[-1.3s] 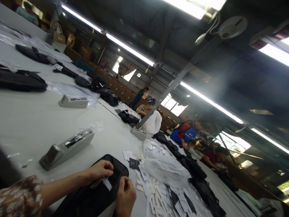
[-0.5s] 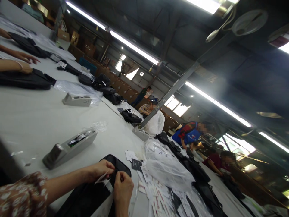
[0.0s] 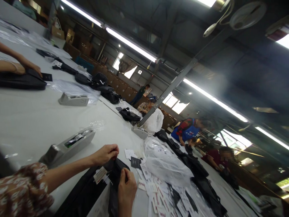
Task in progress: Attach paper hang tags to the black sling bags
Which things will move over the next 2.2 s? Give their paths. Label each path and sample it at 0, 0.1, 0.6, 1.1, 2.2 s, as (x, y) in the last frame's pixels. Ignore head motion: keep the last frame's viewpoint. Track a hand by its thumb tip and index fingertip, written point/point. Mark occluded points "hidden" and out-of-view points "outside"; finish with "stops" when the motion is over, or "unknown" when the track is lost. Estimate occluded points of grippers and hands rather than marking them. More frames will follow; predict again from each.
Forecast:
black sling bag: (93, 193) (91, 193) (94, 194) (94, 196) (91, 203)
bunch of black and white hang tags: (101, 175) (101, 175) (100, 176) (106, 183) (120, 186)
left hand: (118, 153)/(117, 155) (119, 154)/(119, 156) (123, 157)/(121, 158) (121, 164)/(117, 167) (117, 190)/(117, 189)
right hand: (123, 169)/(121, 167) (122, 166)/(120, 163) (119, 166)/(115, 165) (121, 167)/(118, 167) (127, 177)/(122, 176)

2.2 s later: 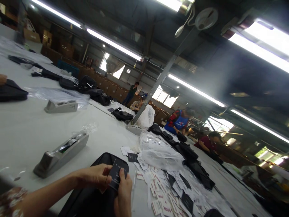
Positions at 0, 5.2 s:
left hand: (114, 177)/(115, 178) outside
right hand: (123, 167)/(119, 168) outside

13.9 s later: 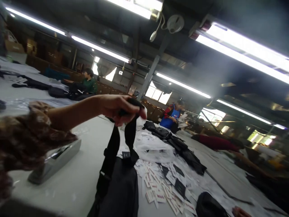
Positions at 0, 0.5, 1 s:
black sling bag: (120, 190) (109, 183) (111, 168)
left hand: (137, 114)/(142, 117) (106, 97)/(119, 91) (100, 98)/(118, 91)

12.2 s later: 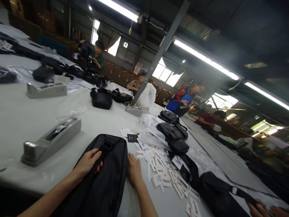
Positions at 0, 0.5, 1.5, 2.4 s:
black sling bag: (99, 178) (102, 168) (102, 173) (92, 176)
small white paper tag: hidden hidden (149, 168) (105, 159)
left hand: (103, 152)/(101, 157) (104, 152)/(102, 154) (103, 153)/(101, 160) (105, 144)/(101, 149)
right hand: (130, 161)/(128, 154) (139, 156)/(138, 157) (149, 164)/(149, 165) (108, 161)/(108, 162)

